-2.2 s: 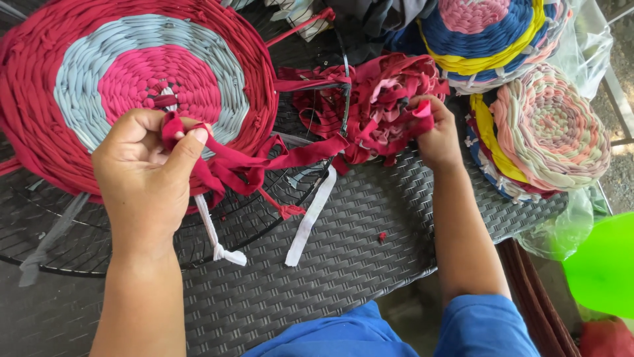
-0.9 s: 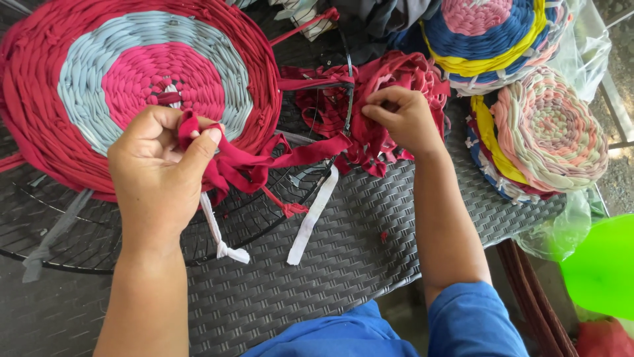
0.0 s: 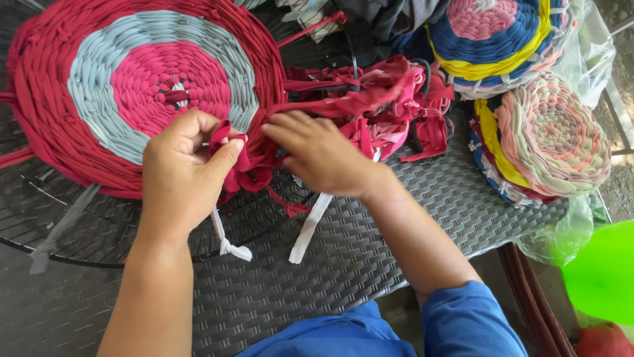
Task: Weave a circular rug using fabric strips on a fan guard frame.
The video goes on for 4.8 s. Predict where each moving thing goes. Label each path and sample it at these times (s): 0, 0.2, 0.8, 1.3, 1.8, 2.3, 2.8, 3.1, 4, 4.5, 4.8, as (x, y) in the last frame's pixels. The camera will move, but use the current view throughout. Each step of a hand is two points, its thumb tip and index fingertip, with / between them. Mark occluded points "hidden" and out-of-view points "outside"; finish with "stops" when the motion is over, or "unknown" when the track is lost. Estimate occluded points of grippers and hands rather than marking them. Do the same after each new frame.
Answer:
long red fabric strip: (238, 164) (235, 165) (245, 163) (248, 159) (247, 160) (208, 153) (149, 128) (142, 133) (143, 139) (228, 153) (206, 158)
pile of red fabric strips: (391, 107) (391, 107) (391, 107) (400, 103) (387, 115) (387, 115) (387, 115) (387, 115) (359, 105) (383, 109) (383, 109)
left hand: (233, 147)/(229, 140) (231, 148)/(227, 135) (232, 147)/(228, 136) (229, 144)/(220, 137) (234, 144)/(229, 129) (166, 122)/(144, 115) (23, 98)/outside (16, 102)/outside outside (231, 143)/(215, 142) (187, 132)/(167, 134)
right hand: (289, 164)/(263, 125) (279, 182)/(249, 140) (292, 153)/(272, 125) (384, 111)/(379, 99) (352, 83)/(349, 82) (157, 90)/(115, 74) (313, 44)/(300, 37) (277, 36)/(265, 30) (393, 65)/(393, 48) (234, 155)/(203, 113) (297, 103)/(288, 96)

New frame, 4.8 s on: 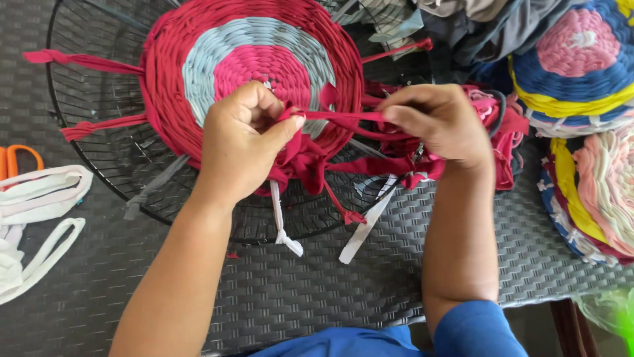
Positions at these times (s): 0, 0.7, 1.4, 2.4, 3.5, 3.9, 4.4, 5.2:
long red fabric strip: (302, 149) (322, 148) (321, 153) (326, 153) (325, 157) (329, 162) (330, 165) (334, 163)
pile of red fabric strips: (475, 134) (475, 134) (459, 135) (478, 138) (482, 145) stops
yellow-handled scissors: hidden hidden hidden hidden (478, 119) (488, 105) (525, 120) (459, 106)
left hand: (297, 123)/(284, 122) (324, 133)/(317, 130) (314, 119)/(295, 120) (316, 123)/(297, 124) (311, 116)/(296, 106) (315, 114)/(302, 101) (321, 125)/(320, 111) (323, 127)/(321, 108)
right hand: (388, 115)/(381, 108) (363, 125)/(356, 112) (530, 120)/(528, 107) (478, 141)/(478, 118) (526, 81)/(516, 77) (534, 73)/(524, 65) (597, 44)/(562, 49) (444, 120)/(439, 100)

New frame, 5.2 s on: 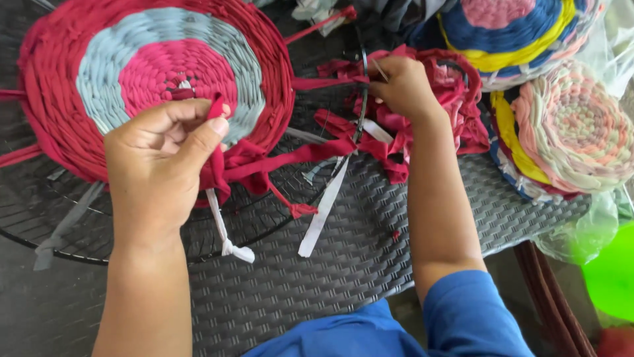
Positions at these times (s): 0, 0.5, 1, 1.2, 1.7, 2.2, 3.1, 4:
long red fabric strip: (243, 165) (240, 163) (230, 163) (222, 160) (228, 167) (178, 125) (199, 173) (224, 156)
yellow-handled scissors: (382, 73) (431, 93) (381, 109) (337, 150) (226, 137) (187, 123) (253, 115) (280, 85)
left hand: (219, 128)/(211, 106) (215, 128)/(212, 107) (222, 132)/(222, 114) (214, 123)/(217, 113) (235, 141)/(238, 127) (169, 114)/(167, 92) (180, 129)/(174, 124) (238, 132)/(226, 122)
right hand: (371, 91)/(362, 71) (411, 50)/(405, 46) (340, 90)/(327, 77) (260, 76)/(251, 62) (203, 37)/(156, 51) (220, 150)/(188, 131) (256, 159)/(250, 136) (242, 119)/(250, 91)

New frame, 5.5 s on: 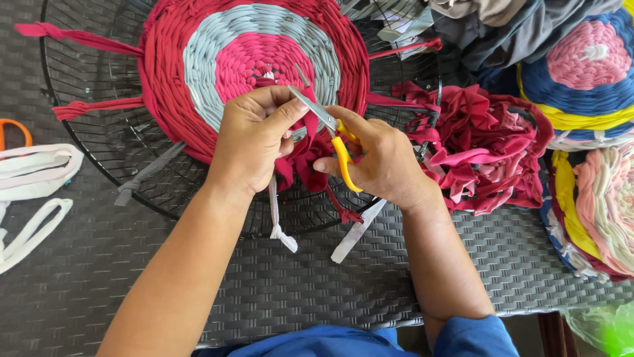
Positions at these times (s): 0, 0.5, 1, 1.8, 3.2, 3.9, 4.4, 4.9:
long red fabric strip: (307, 144) (305, 147) (304, 145) (314, 145) (322, 135) (322, 134) (319, 125) (312, 134)
yellow-handled scissors: (334, 129) (332, 132) (325, 130) (475, 95) (447, 127) stops
left hand: (305, 101)/(305, 102) (308, 104)/(308, 106) (301, 101)/(300, 101) (315, 111)/(317, 108) (314, 117)/(319, 112) (311, 122)/(316, 117) (308, 119)/(321, 107) (306, 125)/(283, 62)
right hand: (318, 166)/(327, 109) (316, 168)/(326, 107) (310, 163)/(326, 110) (466, 133)/(488, 96) (331, 112)/(327, 110) (338, 104)/(330, 108) (317, 121)/(319, 114) (328, 138)/(327, 134)

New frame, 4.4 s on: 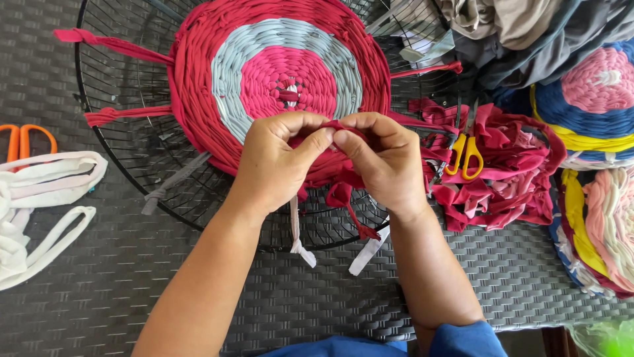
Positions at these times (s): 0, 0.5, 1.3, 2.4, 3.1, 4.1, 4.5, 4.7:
long red fabric strip: (339, 139) (331, 148) (335, 145) (340, 141) (343, 158) (343, 145) (338, 142) (338, 134)
left hand: (328, 132)/(342, 122) (326, 139)/(306, 77) (330, 130)/(334, 120) (333, 140)/(335, 131) (332, 140)/(341, 136) (319, 116)/(316, 93) (306, 127)/(316, 110) (319, 133)/(324, 117)
right hand: (336, 135)/(338, 127) (346, 151)/(346, 148) (343, 144)/(343, 140) (347, 145)/(356, 135) (340, 143)/(342, 139) (356, 140)/(355, 141) (355, 144)/(345, 149) (339, 143)/(347, 131)

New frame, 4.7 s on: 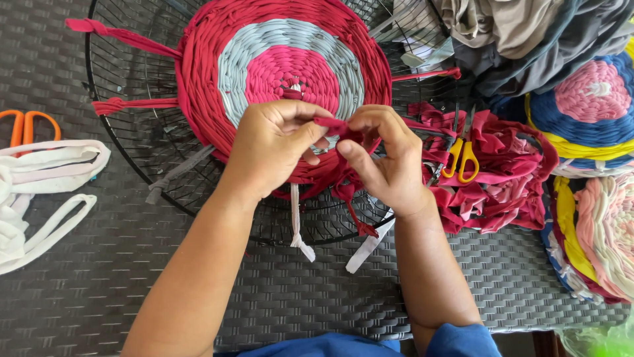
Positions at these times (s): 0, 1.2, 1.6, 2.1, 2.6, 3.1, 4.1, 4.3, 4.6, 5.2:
long red fabric strip: (340, 129) (339, 133) (335, 115) (339, 109) (338, 96) (353, 96) (346, 93) (336, 78) (343, 82) (328, 92)
left hand: (322, 128)/(327, 113) (339, 128)/(351, 134) (293, 87)/(309, 89) (327, 57)/(323, 56) (232, 66)/(230, 57) (309, 69)/(300, 63) (322, 60)/(314, 46) (269, 34)/(253, 12) (292, 34)/(279, 25) (305, 37)/(291, 33)
right hand: (341, 137)/(349, 126) (348, 122)/(343, 129) (350, 124)/(345, 99) (358, 107)/(363, 133) (447, 67)/(444, 106) (415, 70)/(412, 109) (377, 87)/(377, 125) (411, 77)/(411, 112) (403, 70)/(396, 107) (351, 83)/(357, 126)

